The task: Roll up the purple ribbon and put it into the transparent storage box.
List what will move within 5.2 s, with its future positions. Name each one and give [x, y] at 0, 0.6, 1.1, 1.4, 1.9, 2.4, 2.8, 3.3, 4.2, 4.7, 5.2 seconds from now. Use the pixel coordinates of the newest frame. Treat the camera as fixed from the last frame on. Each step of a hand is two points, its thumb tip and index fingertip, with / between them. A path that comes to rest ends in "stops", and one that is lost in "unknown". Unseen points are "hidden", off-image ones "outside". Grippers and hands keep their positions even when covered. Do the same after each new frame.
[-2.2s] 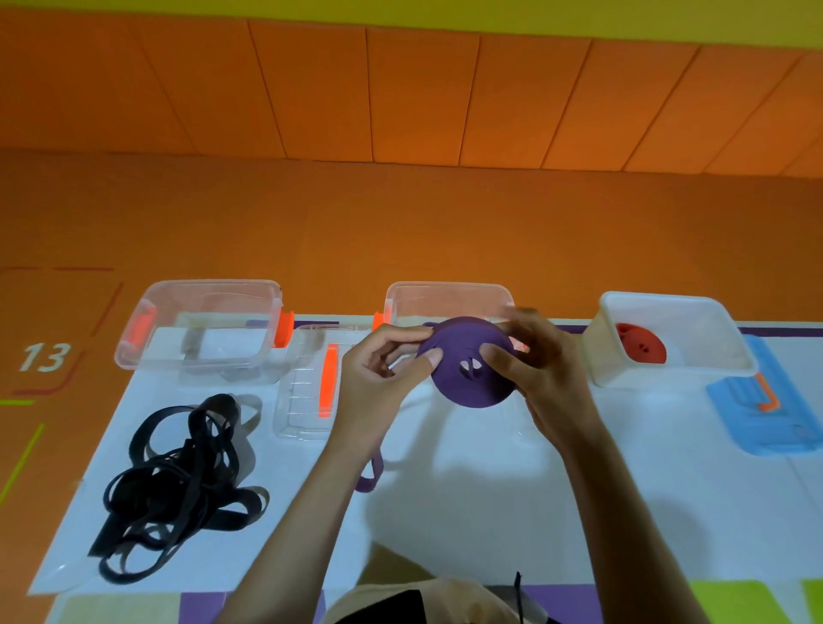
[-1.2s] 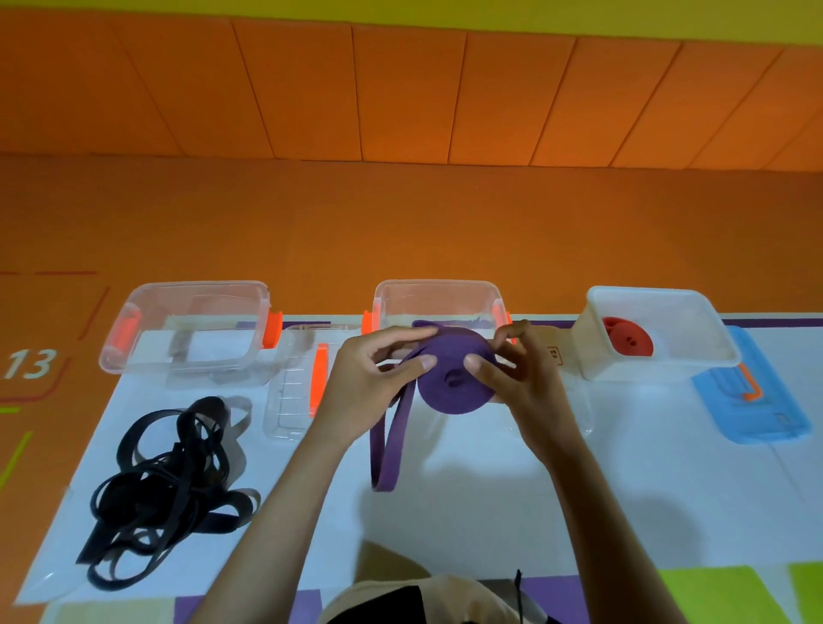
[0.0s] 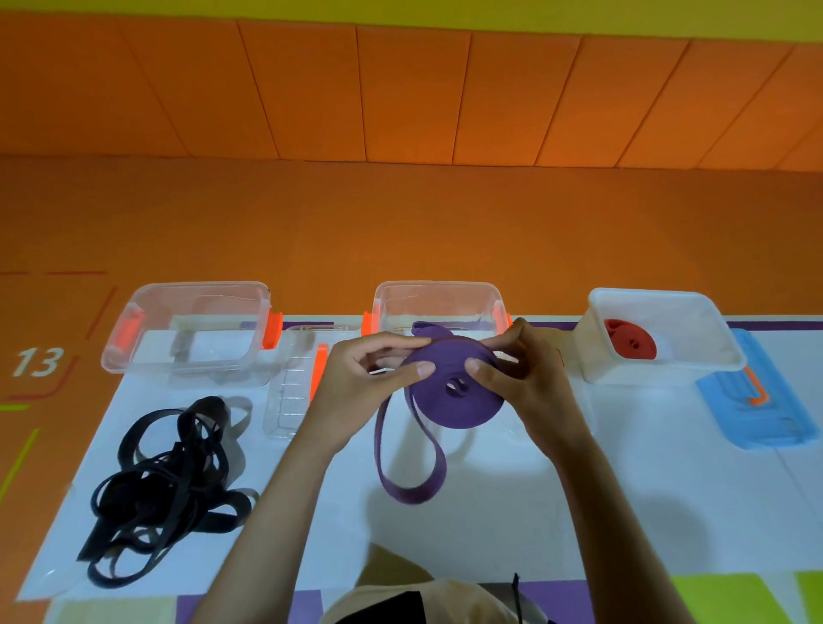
purple ribbon: [455, 382] [433, 395] [398, 432] [404, 443] [425, 426] [457, 354] [450, 342] [445, 319] [466, 323] [444, 321] [434, 336]
left hand: [430, 365]/[427, 337] [407, 372]/[394, 359] [379, 398]/[368, 386] [377, 430]/[379, 395] [393, 417]/[385, 394] [417, 359]/[406, 338] [418, 333]/[406, 321] [426, 309]/[418, 306] [439, 328]/[422, 291] [424, 315]/[414, 315] [420, 326]/[407, 322]
right hand: [463, 363]/[486, 350] [424, 371]/[460, 359] [407, 404]/[429, 384] [414, 417]/[419, 395] [439, 393]/[462, 394] [479, 330]/[491, 327] [466, 322]/[486, 334] [464, 318]/[471, 315] [479, 311]/[478, 295] [461, 320]/[466, 312] [451, 338]/[457, 328]

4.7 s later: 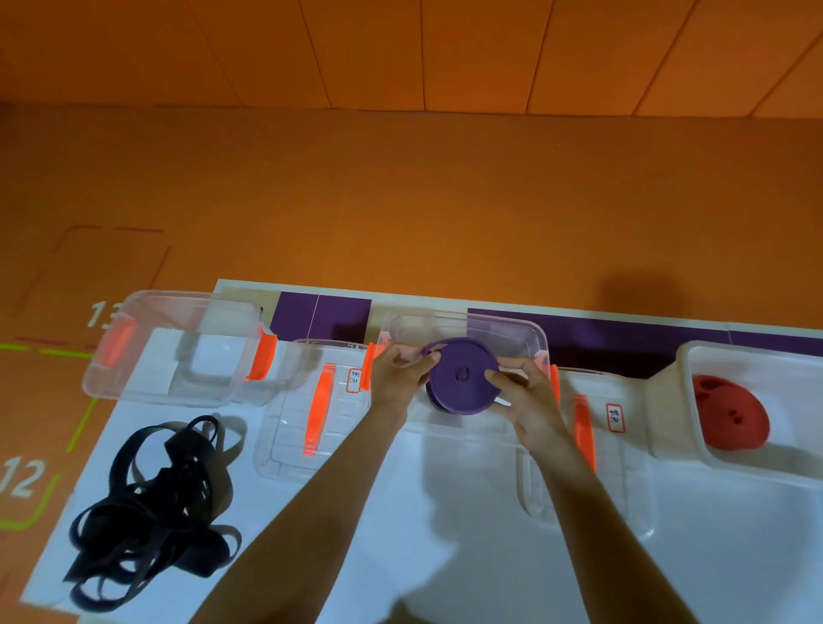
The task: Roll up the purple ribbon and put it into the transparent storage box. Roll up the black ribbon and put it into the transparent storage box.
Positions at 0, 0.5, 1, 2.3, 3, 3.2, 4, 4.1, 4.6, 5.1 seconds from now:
purple ribbon: [462, 376] [454, 377] [454, 379] [356, 406] stops
black ribbon: [149, 515] [149, 515] [149, 515] [163, 513] [134, 513] [117, 515] [54, 526] [45, 526] [34, 528] [14, 532]
left hand: [438, 361]/[425, 360] [438, 362]/[424, 353] [434, 368]/[429, 355] [92, 538]/[104, 499] [60, 512]/[81, 495] [86, 505]/[101, 482] [14, 506]/[47, 459] [20, 491]/[30, 480] [33, 496]/[4, 479] outside
right hand: [485, 377]/[493, 367] [476, 381]/[486, 368] [470, 387]/[489, 367] [171, 540]/[209, 504] [191, 480]/[192, 468] [145, 479]/[133, 461] [96, 463]/[94, 439] [88, 463]/[79, 440] [29, 470]/[44, 446] [34, 473]/[33, 444]

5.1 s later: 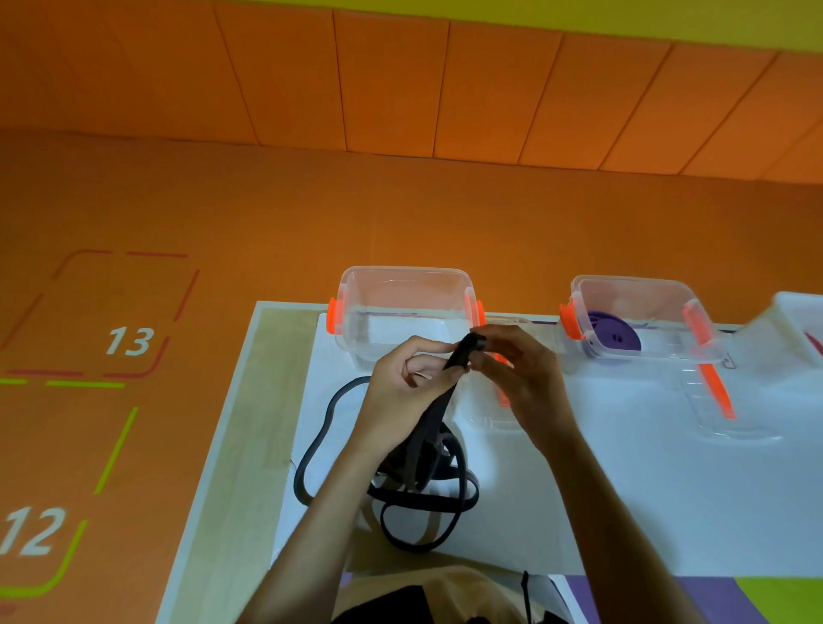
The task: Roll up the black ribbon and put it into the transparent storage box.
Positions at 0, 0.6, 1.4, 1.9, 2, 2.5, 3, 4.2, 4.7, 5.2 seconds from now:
black ribbon: [431, 422] [436, 419] [436, 407] [436, 402] [437, 399] [457, 347] [459, 338] [468, 333] [466, 331] [472, 336]
left hand: [461, 366]/[455, 350] [455, 363]/[447, 351] [455, 357]/[456, 320] [450, 351]/[461, 323] [452, 347]/[448, 327] [455, 339]/[456, 325] [451, 338]/[444, 329] [459, 326]/[448, 298] [458, 324]/[460, 300] [467, 329]/[459, 311]
right hand: [472, 358]/[472, 334] [481, 349]/[480, 344] [470, 356]/[469, 336] [472, 343]/[471, 338] [476, 337]/[475, 337] [463, 357]/[478, 348] [472, 342]/[469, 327] [480, 338]/[484, 326] [477, 331]/[491, 329] [485, 331]/[495, 327]

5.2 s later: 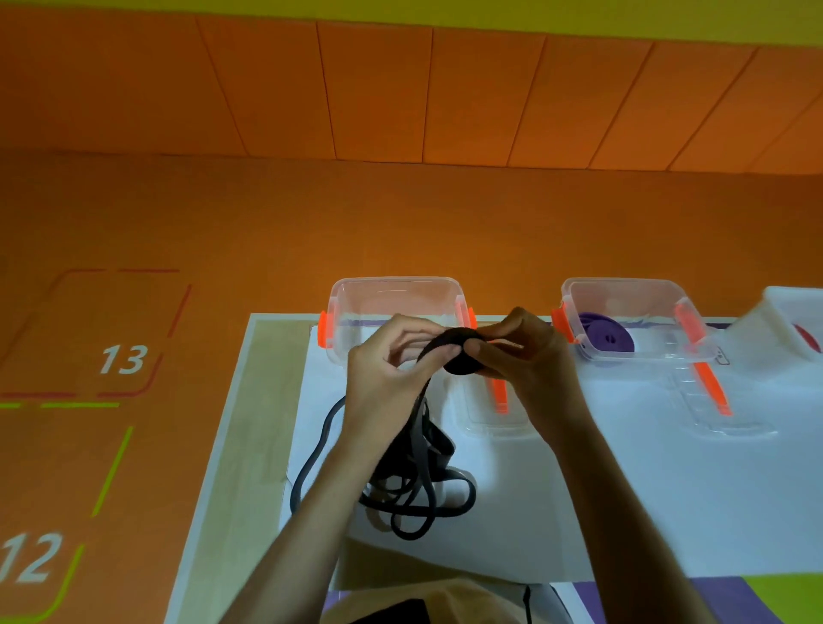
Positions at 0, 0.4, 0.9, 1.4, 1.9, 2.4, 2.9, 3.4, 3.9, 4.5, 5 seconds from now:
black ribbon: [459, 350] [455, 341] [458, 340] [460, 342] [466, 340] [457, 345] [462, 336] [458, 341] [455, 349] [452, 338] [437, 321]
left hand: [454, 344]/[444, 326] [447, 334]/[441, 317] [447, 337]/[434, 322] [447, 340]/[445, 318] [443, 342]/[444, 312] [446, 339]/[440, 313] [446, 334]/[440, 309] [435, 343]/[429, 316] [433, 351]/[431, 320] [435, 343]/[432, 306] [426, 327]/[414, 296]
right hand: [472, 345]/[483, 340] [470, 345]/[483, 337] [478, 336]/[488, 329] [477, 334]/[491, 323] [485, 332]/[489, 312] [475, 343]/[481, 325] [483, 331]/[500, 322] [477, 327]/[490, 312] [467, 339]/[472, 312] [465, 321]/[473, 292] [452, 315]/[464, 296]

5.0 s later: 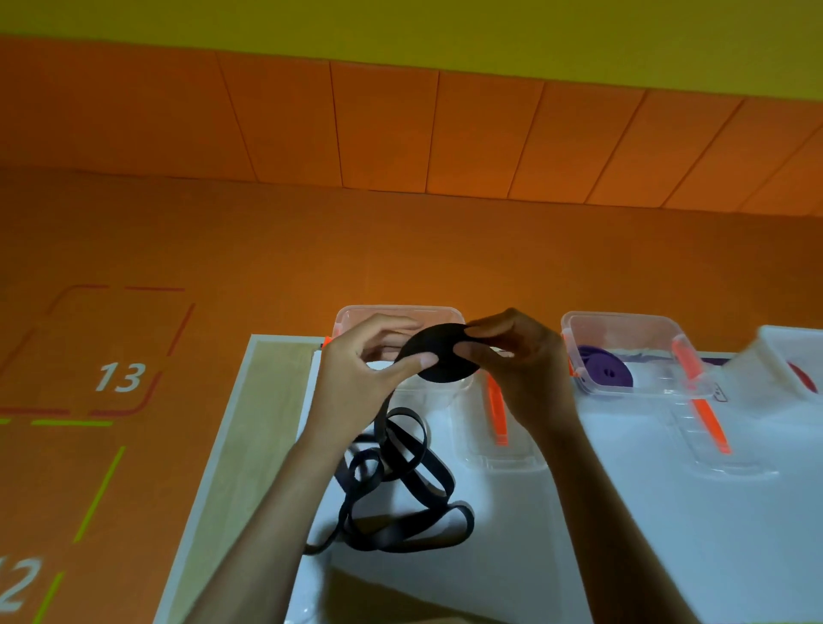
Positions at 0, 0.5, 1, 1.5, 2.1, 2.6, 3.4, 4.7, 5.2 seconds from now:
black ribbon: [444, 352] [438, 355] [433, 368] [454, 369] [459, 361] [463, 364] [451, 375] [491, 355] [532, 348]
left hand: [433, 359]/[421, 328] [423, 365]/[419, 338] [430, 360]/[421, 340] [444, 362]/[429, 337] [434, 363]/[431, 328] [438, 363]/[434, 331] [443, 358]/[436, 329] [424, 443]/[421, 427] [371, 443]/[374, 441]
right hand: [457, 347]/[470, 330] [463, 365]/[464, 340] [451, 381]/[451, 349] [461, 364]/[465, 329] [479, 353]/[484, 316] [471, 343]/[489, 331] [466, 348]/[482, 339] [505, 327]/[513, 313] [555, 324]/[563, 314]

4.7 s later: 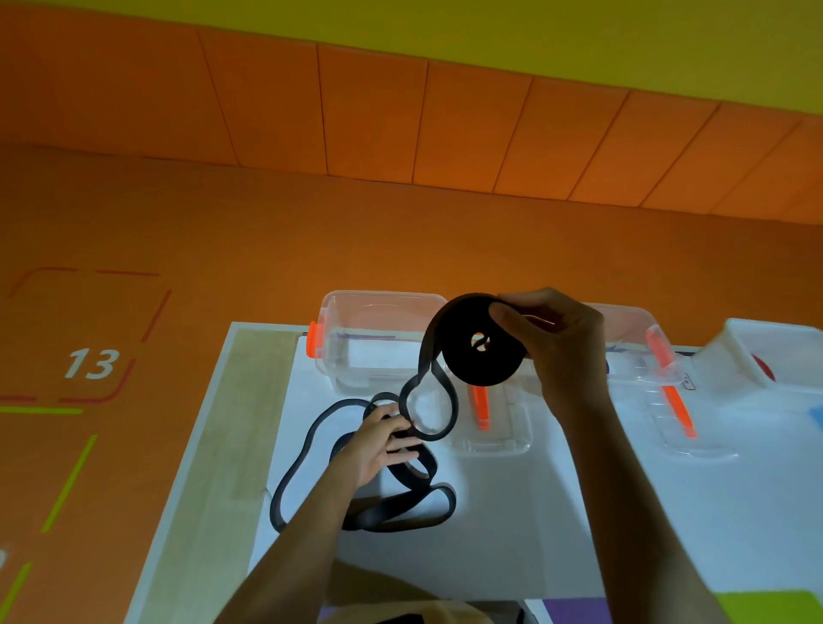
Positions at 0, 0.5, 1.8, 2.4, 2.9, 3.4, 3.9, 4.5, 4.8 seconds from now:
black ribbon: [478, 340] [518, 334] [487, 344] [454, 365] [449, 350] [434, 352] [431, 358] [442, 335] [429, 345]
left hand: [410, 427]/[407, 412] [358, 426]/[360, 425] [296, 434]/[310, 436] [434, 362]/[438, 319] [428, 355]/[424, 314] [410, 346]/[409, 318] [416, 346]/[414, 317] [408, 341]/[399, 315] [407, 341]/[402, 309]
right hand: [495, 309]/[503, 295] [541, 309]/[550, 299] [503, 323]/[510, 309] [458, 343]/[459, 325] [462, 336]/[481, 314] [459, 338]/[467, 314] [435, 348]/[444, 322] [447, 324]/[468, 276] [444, 342]/[461, 322]

